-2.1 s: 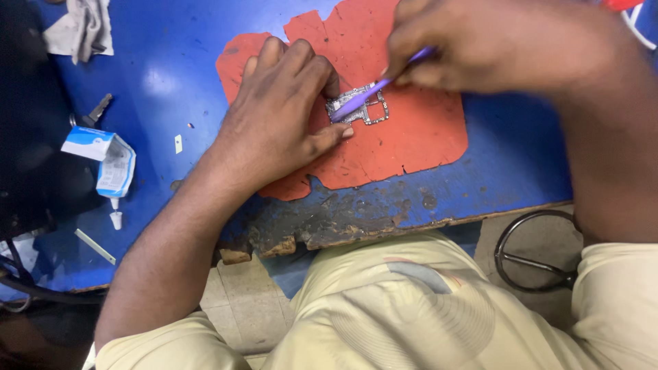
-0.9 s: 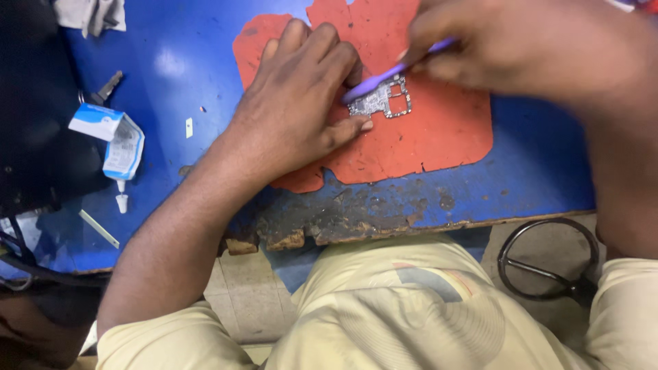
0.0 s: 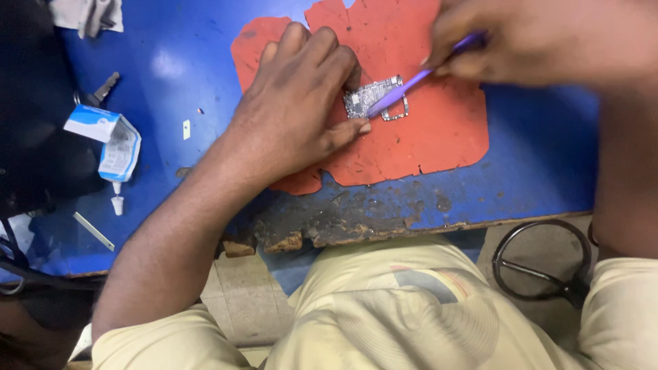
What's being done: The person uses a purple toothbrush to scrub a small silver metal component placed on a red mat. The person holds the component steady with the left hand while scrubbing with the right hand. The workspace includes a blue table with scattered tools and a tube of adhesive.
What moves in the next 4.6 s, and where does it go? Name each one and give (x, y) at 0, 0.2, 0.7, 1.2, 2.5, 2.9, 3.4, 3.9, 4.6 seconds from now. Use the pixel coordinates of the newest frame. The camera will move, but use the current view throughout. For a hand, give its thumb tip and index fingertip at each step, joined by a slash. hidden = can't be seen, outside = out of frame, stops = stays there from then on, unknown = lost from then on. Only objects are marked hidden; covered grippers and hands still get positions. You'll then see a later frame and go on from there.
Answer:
purple toothbrush: (422, 76) (415, 82) (390, 96) (426, 69) (429, 67) (415, 74) (403, 87) (408, 80) (399, 86)
right hand: (448, 73)/(435, 62) (449, 81)/(434, 72) (438, 101)/(424, 86) (453, 71)/(443, 69) (455, 65)/(441, 56) (442, 75)/(429, 60) (437, 92)/(417, 80) (436, 85)/(420, 65) (439, 91)/(420, 78)

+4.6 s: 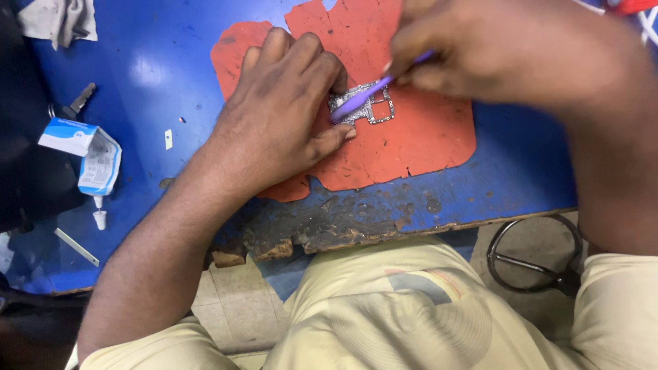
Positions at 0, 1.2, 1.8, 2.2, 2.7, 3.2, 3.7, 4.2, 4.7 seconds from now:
purple toothbrush: (385, 82) (412, 59) (398, 71) (402, 64) (371, 90) (384, 81) (391, 71) (371, 90) (408, 68)
right hand: (425, 87)/(405, 74) (443, 60)/(431, 53) (421, 74)/(406, 60) (429, 63)/(417, 56) (410, 92)/(390, 80) (416, 88)/(388, 75) (418, 74)/(404, 58) (417, 94)/(401, 81) (431, 66)/(422, 59)

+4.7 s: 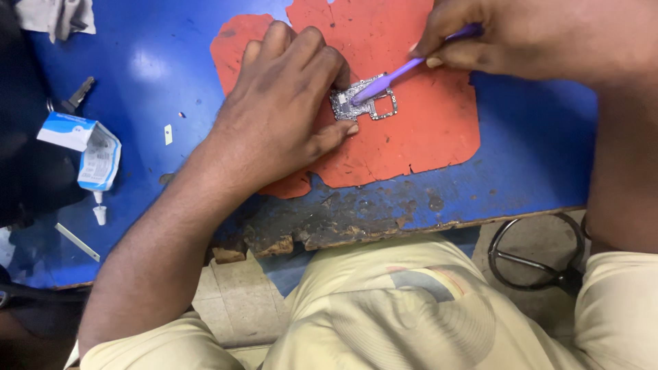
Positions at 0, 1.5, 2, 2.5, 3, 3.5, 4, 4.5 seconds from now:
purple toothbrush: (411, 64) (374, 90) (403, 63) (379, 84) (397, 74) (396, 68) (389, 79) (409, 65)
right hand: (435, 62)/(426, 55) (413, 91)/(395, 79) (434, 64)/(425, 56) (420, 83)/(404, 71) (427, 73)/(413, 58) (427, 71)/(417, 51) (425, 83)/(413, 68) (441, 68)/(434, 57)

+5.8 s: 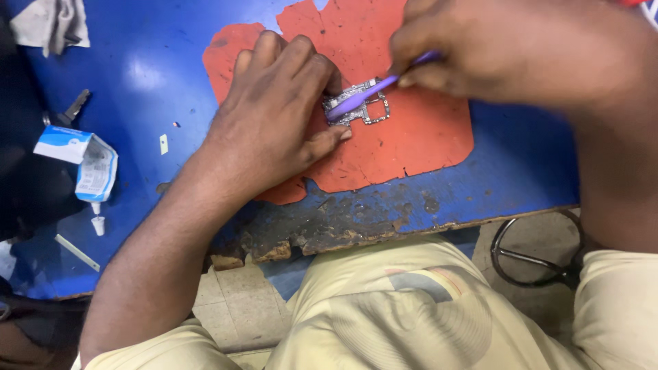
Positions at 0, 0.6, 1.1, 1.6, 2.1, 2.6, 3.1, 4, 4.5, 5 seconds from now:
purple toothbrush: (383, 84) (367, 96) (393, 72) (378, 82) (377, 83) (378, 72) (379, 62) (383, 90) (403, 68) (382, 85)
small silver circuit board: (357, 104) (357, 107) (355, 105) (355, 106) (356, 106) (357, 115) (357, 116) (367, 125) stops
left hand: (339, 143)/(329, 91) (341, 144)/(331, 91) (339, 142)/(329, 90) (340, 141)/(330, 91) (339, 141)/(328, 89) (320, 124)/(341, 82) (353, 151)/(347, 83) (338, 148)/(373, 73) (334, 142)/(373, 69) (333, 142)/(374, 66)
right hand: (414, 87)/(402, 72) (404, 100)/(400, 82) (424, 77)/(416, 68) (415, 85)/(404, 75) (413, 82)/(404, 66) unknown

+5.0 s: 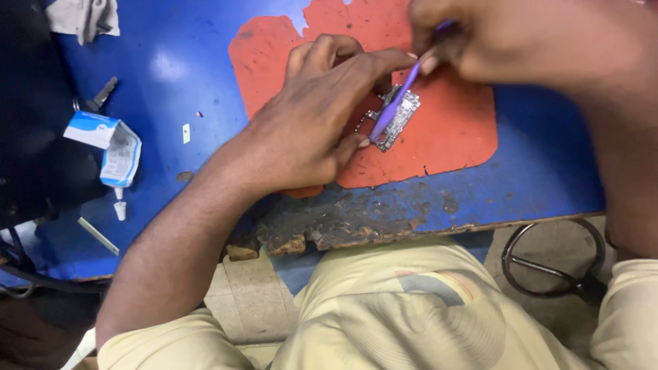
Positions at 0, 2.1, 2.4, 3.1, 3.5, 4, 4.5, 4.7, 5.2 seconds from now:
purple toothbrush: (409, 80) hidden (444, 44) (448, 46) (434, 63) (449, 57) (431, 72) (453, 51) (424, 72)
left hand: (358, 136)/(406, 58) (354, 132)/(405, 62) (342, 130)/(403, 60) (353, 132)/(408, 59) (358, 132)/(409, 60) (357, 129)/(406, 59) (347, 128)/(409, 58) (346, 130)/(407, 62) (352, 128)/(408, 58)

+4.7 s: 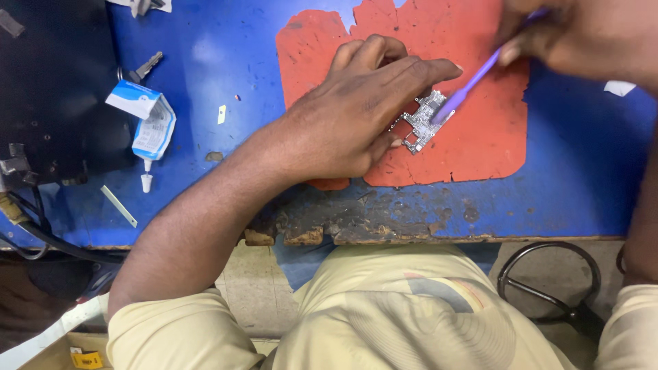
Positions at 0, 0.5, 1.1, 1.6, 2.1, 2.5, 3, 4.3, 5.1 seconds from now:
purple toothbrush: (484, 69) (453, 87) (448, 81) (471, 62) (450, 78) (452, 83) (471, 62) hidden (451, 94)
left hand: (379, 131)/(452, 70) (385, 129)/(454, 66) (389, 128)/(452, 68) (385, 132)/(451, 68) (376, 129)/(451, 64) (379, 127)/(455, 66) (378, 130)/(449, 68) (391, 133)/(451, 69) (394, 132)/(453, 66)
right hand: (490, 55)/(493, 54) (504, 59)/(484, 65) (498, 50)/(471, 53) (487, 41)/(477, 42) (491, 49)/(482, 51) (493, 51)/(487, 51) (507, 30)/(490, 40) unknown

